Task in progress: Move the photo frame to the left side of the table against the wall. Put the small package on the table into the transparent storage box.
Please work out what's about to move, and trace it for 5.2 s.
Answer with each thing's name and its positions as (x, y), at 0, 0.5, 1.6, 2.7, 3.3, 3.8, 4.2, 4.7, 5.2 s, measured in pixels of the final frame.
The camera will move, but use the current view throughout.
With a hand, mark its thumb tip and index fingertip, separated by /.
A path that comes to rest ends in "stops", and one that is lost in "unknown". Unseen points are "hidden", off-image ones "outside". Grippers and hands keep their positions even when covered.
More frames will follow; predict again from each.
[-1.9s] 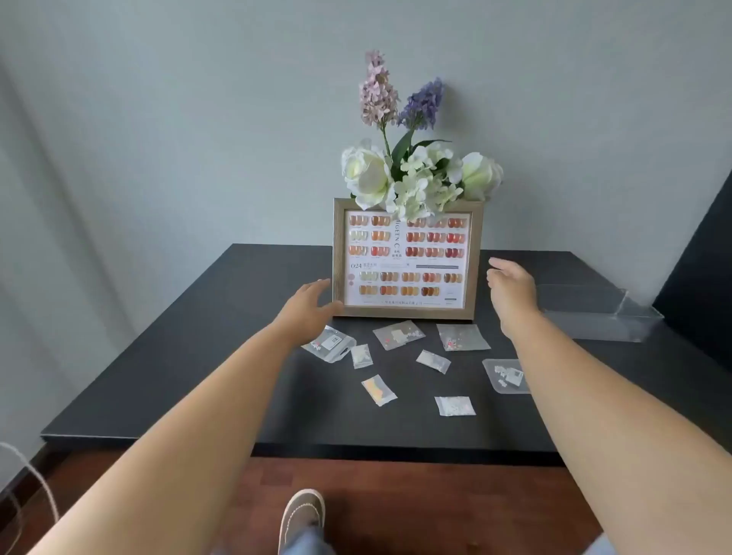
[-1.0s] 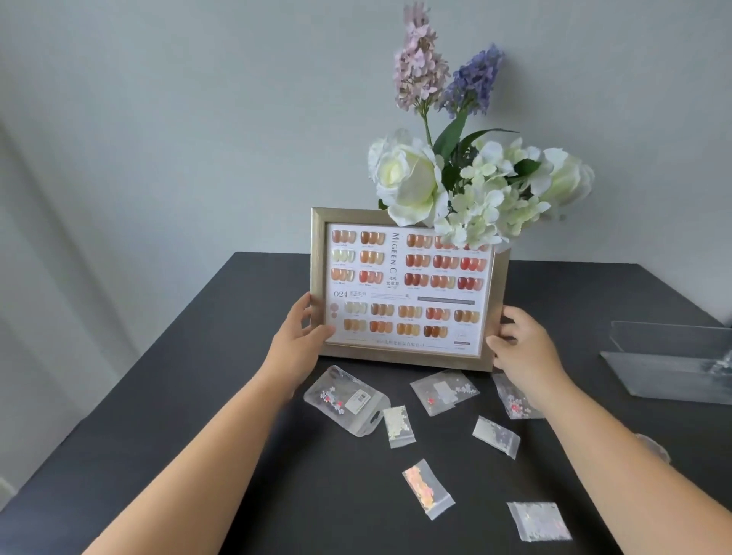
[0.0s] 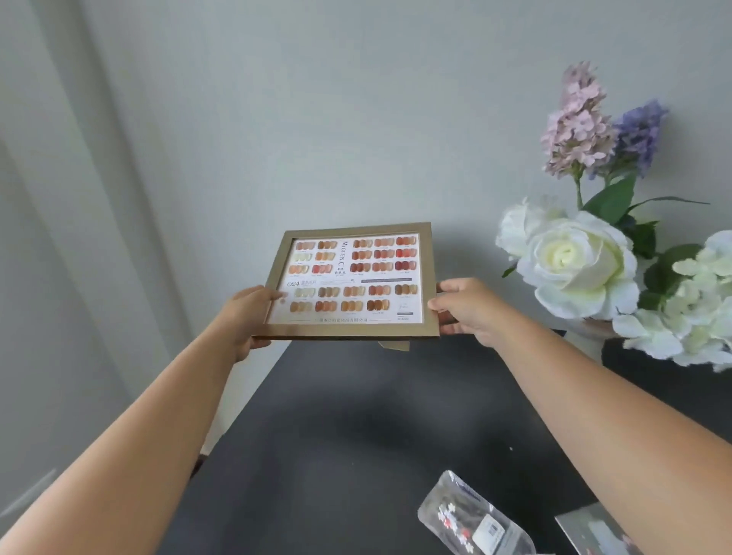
gold photo frame with nail color chart: (352, 280) (379, 259) (394, 291) (383, 285) stops
large clear zip pouch of colorful charms: (475, 521) (475, 521) (475, 521) (475, 521) (462, 547) (545, 485) (653, 534) (662, 544) outside
left hand: (277, 294)/(281, 298) (321, 279)/(314, 278) (339, 309)/(329, 292) (409, 431)/(410, 412) outside/(455, 517) (542, 489)/(530, 463) (654, 530)/(632, 492) (669, 547)/(644, 512) outside
right hand: (432, 306)/(428, 295) (449, 287)/(446, 268) (450, 334)/(453, 316) (479, 431)/(467, 411) outside outside outside outside outside

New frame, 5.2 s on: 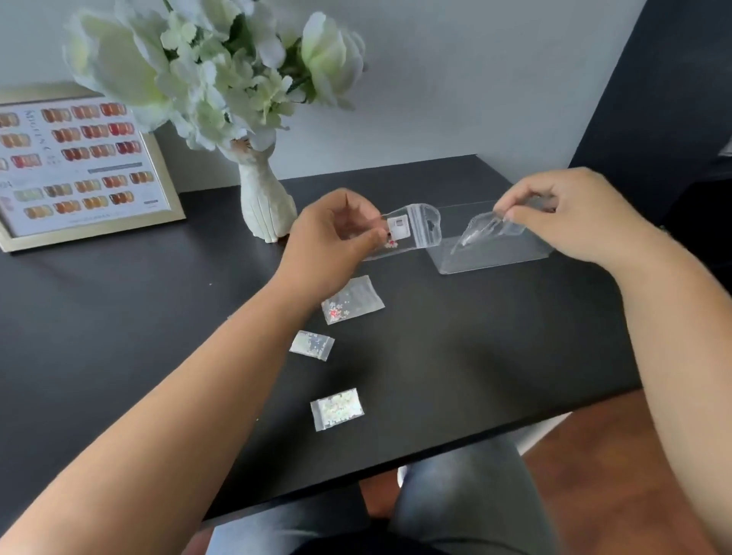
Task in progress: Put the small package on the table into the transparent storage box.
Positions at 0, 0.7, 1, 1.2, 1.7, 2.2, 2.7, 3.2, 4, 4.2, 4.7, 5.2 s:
large clear zip pouch of colorful charms: (400, 230) (483, 226) (479, 241) (466, 252) (466, 252) (466, 252) (466, 252) (466, 252) hidden hidden hidden hidden
large clear zip pouch of white charms: (489, 230) (519, 231) (514, 241) (508, 246) (508, 246) (508, 246) (508, 246) (508, 246) hidden hidden hidden hidden
clear charm bag with white label: (265, 315) (265, 315) (265, 315) (265, 315) (265, 315) (265, 315) (284, 288) (429, 189) (470, 245) (470, 245) hidden hidden
clear bag of pink charms: (351, 300) (351, 300) (351, 300) (351, 300) (351, 300) (351, 300) (369, 279) (499, 172) (507, 248) stops
left hand: (382, 234)/(375, 224) (466, 209)/(479, 209) (461, 214)/(463, 224) (470, 210)/(467, 197) (318, 288)/(326, 265) (279, 325)/(261, 270) (288, 306)/(279, 262) (413, 202)/(419, 178) (451, 216)/(471, 211) (456, 212)/(470, 202) (331, 299)/(342, 276) (225, 390)/(227, 356)
right hand: (505, 210)/(495, 214) (532, 200)/(513, 205) (527, 207)/(504, 210) (526, 203)/(511, 185) (409, 250)/(390, 241) (349, 315)/(334, 259) (381, 264)/(354, 259) (514, 161)/(500, 157) (523, 208)/(501, 213) (522, 209)/(504, 203) (443, 274)/(426, 270) (340, 432)/(322, 391)

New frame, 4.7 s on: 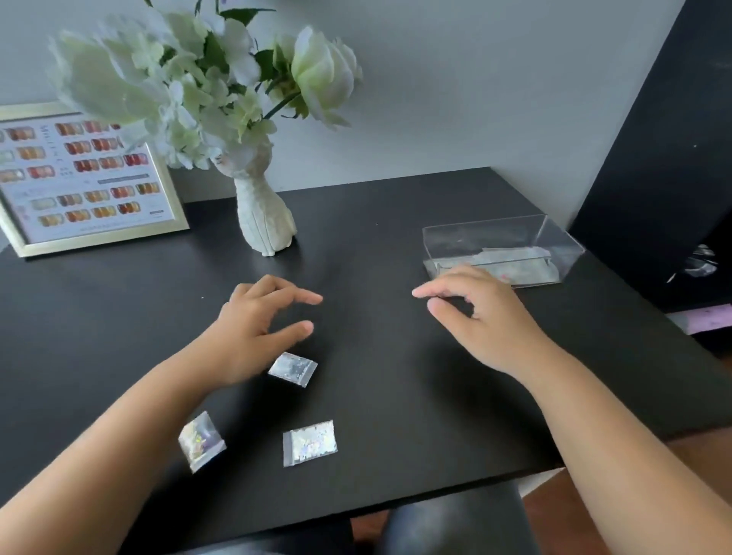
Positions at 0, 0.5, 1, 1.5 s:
small bag of orange sequins: (201, 441) (201, 441) (214, 437) (283, 352)
small bag of iridescent sequins: (310, 443) (310, 443) (326, 430) (356, 388)
left hand: (311, 325)/(324, 300) (188, 420)/(195, 383) (200, 469)/(215, 416) (271, 364)/(276, 369)
right hand: (432, 303)/(412, 298) (300, 478)/(290, 426) (317, 450)/(314, 418) (348, 397)/(343, 398)

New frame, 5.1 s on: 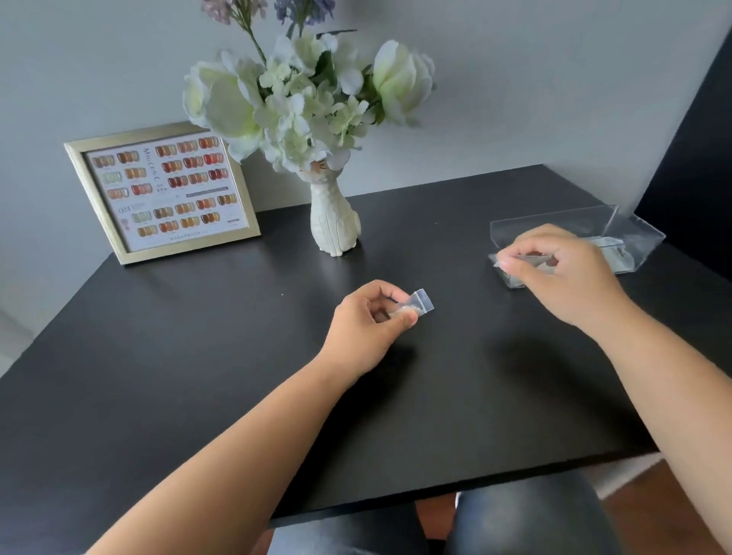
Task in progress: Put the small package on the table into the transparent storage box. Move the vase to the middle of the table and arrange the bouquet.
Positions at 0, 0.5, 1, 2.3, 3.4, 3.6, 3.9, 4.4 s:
small bag of pale gold sequins: (413, 306) (545, 230) hidden hidden hidden hidden hidden hidden
small bag of silvery star sequins: (509, 262) (606, 231) hidden hidden hidden hidden hidden hidden
bouquet of white, pink and purple flowers: (307, 92) (307, 92) (307, 92) (307, 92) (306, 90) (303, 83) (301, 76) (299, 72)
left hand: (415, 313)/(408, 304) (522, 230)/(538, 232) (520, 228)/(513, 208) (317, 254)/(311, 240) (323, 229)/(316, 201) (323, 222)/(315, 195) (321, 213)/(313, 188) (324, 213)/(311, 185)
right hand: (504, 262)/(498, 264) (613, 215)/(582, 221) (608, 211)/(592, 187) (383, 262)/(372, 243) (342, 233)/(349, 202) (340, 224)/(350, 196) (338, 216)/(349, 187) (337, 215)/(347, 178)

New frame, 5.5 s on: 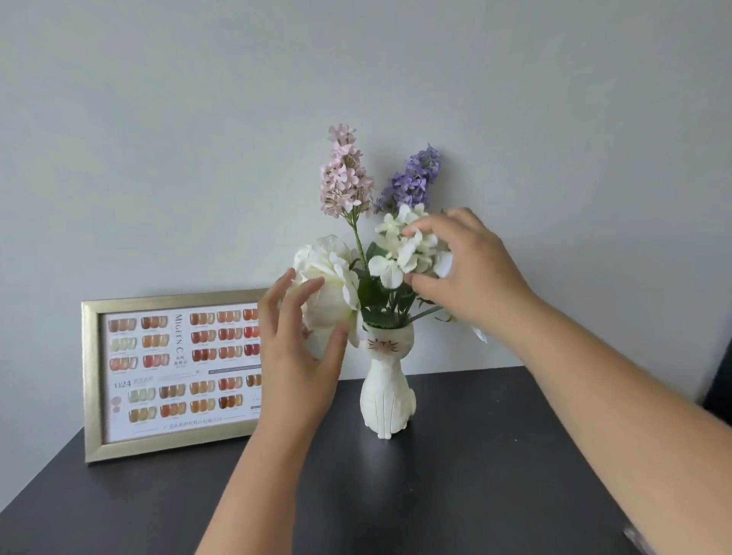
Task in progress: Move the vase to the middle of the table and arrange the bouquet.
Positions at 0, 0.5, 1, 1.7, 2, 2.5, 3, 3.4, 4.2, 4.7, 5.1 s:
left hand: (348, 325)/(322, 280) (346, 319)/(345, 277) (339, 318)/(335, 271) (345, 324)/(346, 300) (347, 323)/(348, 300) (340, 326)/(343, 302) (348, 329)/(349, 305) (352, 326)/(355, 302) (347, 309)/(356, 287) (307, 283)/(300, 244) (333, 261)/(324, 243)
right hand: (408, 277)/(404, 232) (389, 292)/(370, 256) (444, 290)/(444, 228) (414, 313)/(413, 277) (420, 286)/(422, 263) (433, 262)/(442, 254) (447, 278)/(442, 269) (434, 278)/(432, 249) (403, 260)/(413, 246) (440, 225)/(439, 225) (445, 247)/(438, 222)

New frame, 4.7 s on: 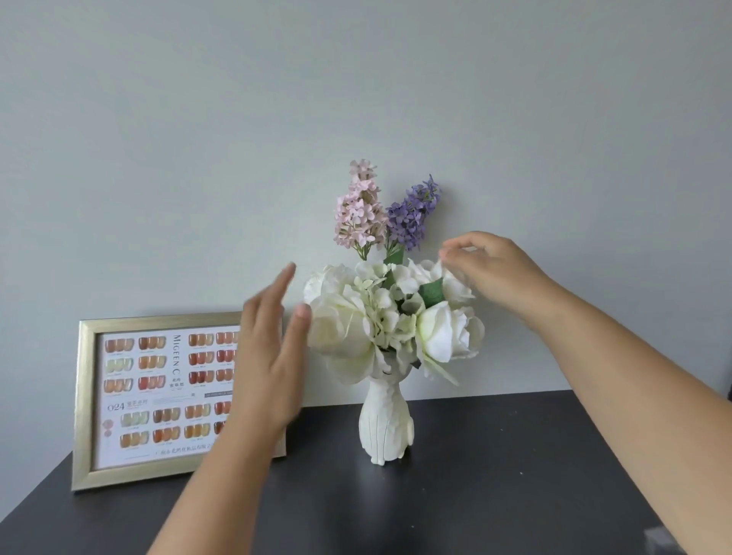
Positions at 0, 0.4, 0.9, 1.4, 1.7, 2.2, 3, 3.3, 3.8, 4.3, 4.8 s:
bouquet of white, pink and purple flowers: (389, 288) (389, 288) (391, 287) (392, 282) (402, 281) (403, 278) (406, 284) (402, 286) (410, 283) stops
left hand: (302, 306)/(297, 265) (330, 282)/(321, 264) (337, 325)/(333, 305) (336, 319)/(334, 276) (331, 318)/(331, 296) (322, 297)/(342, 283) (376, 333)/(379, 319) (369, 345)/(339, 311) (412, 331)/(392, 292) (383, 324)/(384, 289) (364, 306)/(339, 260)
right hand: (439, 248)/(439, 248) (445, 270)/(438, 245) (347, 359)/(346, 291) (337, 368)/(317, 320) (374, 322)/(372, 300) (393, 323)/(394, 286) (397, 327)/(402, 295) (418, 338)/(435, 273) (453, 328)/(453, 296) (465, 319)/(466, 292) (493, 257)/(484, 240)

